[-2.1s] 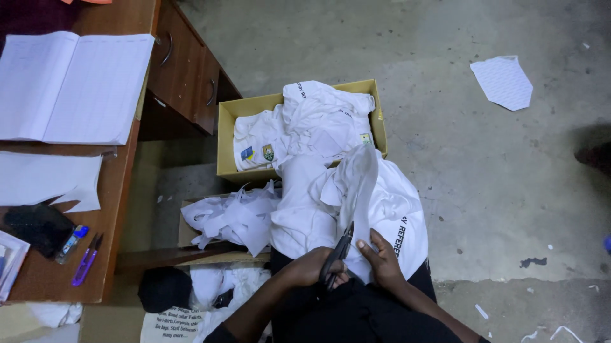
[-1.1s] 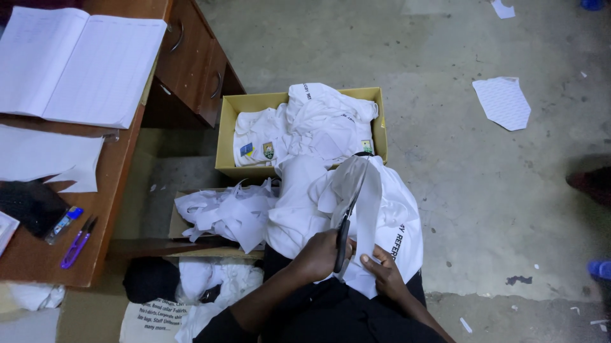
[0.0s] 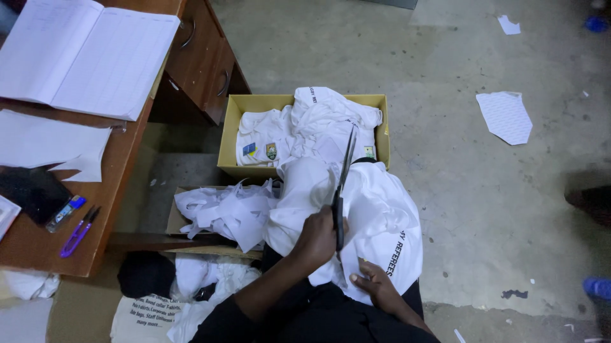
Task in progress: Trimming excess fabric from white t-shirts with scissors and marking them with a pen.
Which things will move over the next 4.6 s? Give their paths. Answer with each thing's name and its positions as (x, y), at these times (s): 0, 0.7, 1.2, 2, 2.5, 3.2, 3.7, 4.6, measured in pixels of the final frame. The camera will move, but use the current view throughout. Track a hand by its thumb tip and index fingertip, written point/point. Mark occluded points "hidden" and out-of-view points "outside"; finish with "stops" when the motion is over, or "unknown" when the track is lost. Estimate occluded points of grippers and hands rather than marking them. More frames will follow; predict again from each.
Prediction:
black-handled scissors: (339, 195) (293, 175) (266, 183) (230, 194) (206, 200) (298, 205) (349, 220) (353, 204)
white t-shirt: (348, 205) (327, 186) (194, 284) (226, 291) stops
white t-shirt with black lettering: (391, 233) (391, 233) (391, 233) (391, 233) (376, 223) (363, 232) (397, 248) (369, 237)
strip of white backing fabric: (351, 265) (405, 287) (396, 276) (269, 207) (248, 191) stops
left hand: (344, 221)/(337, 223) (306, 192)/(295, 175) (241, 220)/(244, 215) (247, 202)/(237, 197) (222, 209)/(207, 208) (328, 240)/(321, 216) (351, 271)/(355, 261) (362, 231)/(357, 223)
right hand: (352, 273)/(344, 266) (367, 273)/(363, 267) (359, 246)/(359, 255) (368, 219)/(368, 202) (418, 218)/(415, 218) (352, 236)/(345, 233) (367, 245)/(360, 234) (403, 219)/(397, 222)

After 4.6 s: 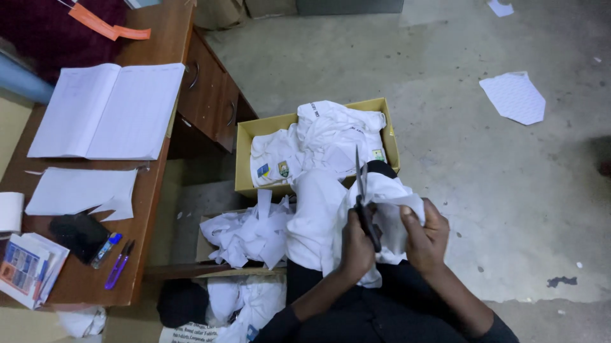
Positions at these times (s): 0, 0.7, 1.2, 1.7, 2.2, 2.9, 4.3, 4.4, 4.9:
black-handled scissors: (361, 202) (338, 193) (326, 203) (306, 187) (304, 195) (348, 267) (322, 255) (323, 259) (335, 278)
white t-shirt with black lettering: (368, 219) (375, 222) (382, 225) (367, 223) (366, 226) (367, 217) (364, 210) (364, 210) (357, 210)
left hand: (374, 226)/(368, 219) (356, 217)/(349, 206) (347, 232)/(340, 223) (335, 218)/(322, 205) (332, 222)/(329, 219) (344, 296)/(340, 291) (294, 263)/(297, 266) (295, 270)/(297, 271) (323, 302)/(314, 303)
right hand: (407, 206)/(403, 210) (477, 209)/(475, 209) (452, 203)/(453, 204) (419, 218)/(422, 200) (372, 217)/(371, 216) (397, 211)/(388, 220) (382, 217)/(378, 210) (384, 221)/(388, 219) (396, 221)/(396, 206)

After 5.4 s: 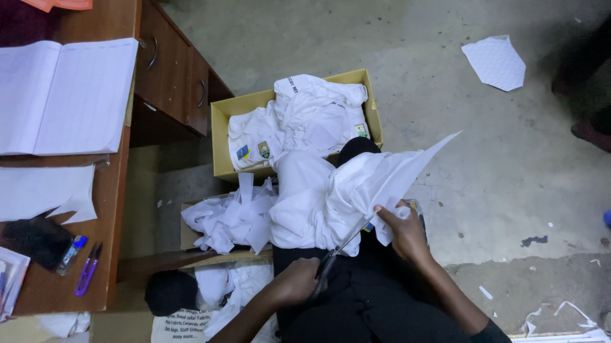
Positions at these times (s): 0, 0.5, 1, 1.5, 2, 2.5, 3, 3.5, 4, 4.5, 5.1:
black-handled scissors: (334, 253) (338, 246) (343, 247) (349, 233) (354, 231) (352, 222) (343, 181) (244, 178) (211, 197) (328, 208) (278, 150)
white t-shirt with black lettering: (339, 198) (336, 201) (335, 201) (332, 196) (335, 197) (327, 196) (311, 179) (317, 196) (327, 197) (342, 204) (324, 198)
strip of white backing fabric: hidden hidden (408, 187) (402, 185) (407, 190) (376, 208) (378, 200) hidden hidden hidden hidden
angular white backing scrap: hidden hidden hidden (373, 252) (388, 259) (390, 258) stops
left hand: (325, 282)/(315, 278) (330, 279)/(323, 276) (330, 268)/(324, 267) (343, 269)/(336, 269) (348, 264)/(341, 265) (347, 253)/(340, 256) (352, 210)/(344, 209) (268, 193)/(259, 186) (226, 205)/(214, 205) (340, 232)/(326, 228) (289, 171)/(276, 166)
right hand: (377, 207)/(377, 200) (367, 222)/(371, 219) (361, 244)/(365, 246) (379, 238)/(381, 213) (374, 225)/(378, 230) (360, 241)/(364, 246) (362, 231)/(358, 214) (353, 144)/(357, 137) (356, 191)/(366, 180) (401, 223)/(412, 233) (396, 207)/(393, 207)

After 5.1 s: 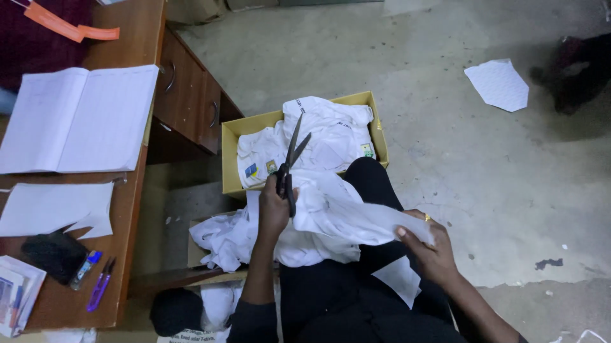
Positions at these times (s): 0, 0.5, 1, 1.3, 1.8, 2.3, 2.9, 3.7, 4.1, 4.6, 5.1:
black-handled scissors: (285, 170) (355, 265) (354, 250) (354, 242) (349, 245) (352, 248) (345, 224) (340, 203) (325, 184) (340, 183) (324, 205)
white t-shirt with black lettering: (329, 217) (325, 214) (327, 215) (319, 215) (311, 217) (309, 220) (314, 216) (310, 213) (314, 211) (314, 216) (339, 225)
long strip of white backing fabric: (401, 224) (388, 183) (388, 188) (376, 197) (364, 212) (365, 219) (380, 223) (388, 232) (390, 234) (399, 220) (404, 216)
left hand: (296, 190)/(284, 185) (356, 289)/(352, 288) (353, 279)/(349, 273) (355, 271)/(349, 267) (355, 285)/(365, 291) (355, 280)/(374, 291) (348, 250)/(370, 258) (344, 228)/(364, 234) (337, 203)/(346, 210) (357, 202)/(341, 193) (338, 231)/(334, 223)
right hand: (400, 227)/(397, 227) (402, 195)/(397, 201) (398, 199)/(395, 227) (384, 216)/(372, 203) (359, 234)/(363, 210) (362, 240)/(368, 212) (376, 256)/(377, 240) (399, 255)/(399, 240) (402, 256)/(404, 241) (410, 243)/(398, 225) (410, 240)/(399, 237)

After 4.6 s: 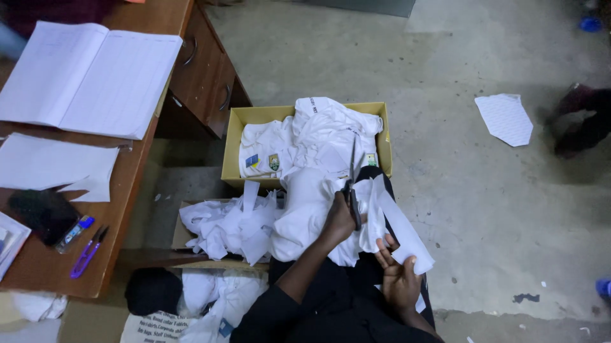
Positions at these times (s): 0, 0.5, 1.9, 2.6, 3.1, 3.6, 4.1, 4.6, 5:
black-handled scissors: (350, 186) (333, 205) (353, 191) (353, 174) (332, 156) (319, 153) (318, 279) (323, 273) (330, 262)
white t-shirt with black lettering: (320, 214) (346, 227) (346, 230) (343, 227) (328, 224) (333, 222) (323, 217) stops
long strip of white backing fabric: (403, 232) (409, 226) (257, 199) stops
left hand: (365, 207)/(349, 196) (344, 234)/(339, 225) (359, 212)/(360, 197) (354, 197)/(349, 191) (335, 180)/(331, 176) (328, 182)/(319, 186) (310, 313)/(304, 325) (325, 303)/(318, 314) (334, 290)/(331, 304)
right hand: (413, 255)/(402, 237) (417, 253)/(405, 248) (387, 224)/(386, 225) (383, 236)/(379, 244) (361, 227)/(357, 235) (355, 219)/(352, 229) (354, 192)/(353, 204) (357, 195)/(357, 209) (354, 197)/(357, 212)

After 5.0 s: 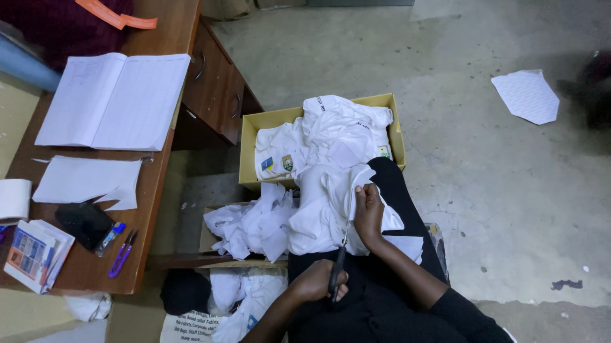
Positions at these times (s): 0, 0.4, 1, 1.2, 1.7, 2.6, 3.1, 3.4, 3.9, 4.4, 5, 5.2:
black-handled scissors: (342, 252) (342, 249) (343, 246) (343, 244) (344, 241) (343, 240) (339, 233) (335, 224) (318, 196) (333, 186) hidden hidden
white t-shirt with black lettering: (334, 210) (333, 209) (329, 208) (329, 209) (328, 207) (327, 207) (325, 207) (325, 208) (338, 202) (347, 212) (245, 271) (237, 301)
narrow white backing strip: hidden hidden hidden (353, 193) (352, 204) (350, 214) (347, 219) (347, 224) (345, 231) (409, 200) (395, 221) (361, 223)
left hand: (347, 277)/(344, 291) (347, 277)/(346, 291) (349, 273)/(351, 285) (348, 273)/(351, 284) (348, 270)/(352, 281) (349, 270)/(354, 276) (346, 258)/(351, 266) (346, 249)/(350, 256) (332, 215)/(330, 222) (350, 201)/(341, 188) outside/(68, 307) outside
right hand: (361, 187)/(364, 201) (356, 191)/(360, 204) (350, 202)/(355, 213) (348, 207)/(354, 218) (350, 211)/(358, 224) (346, 219)/(351, 191) (344, 225)/(347, 194) (347, 232)/(347, 203) (346, 234)/(345, 204) (414, 209)/(412, 198) (392, 222)/(386, 214) (359, 214)/(352, 211)

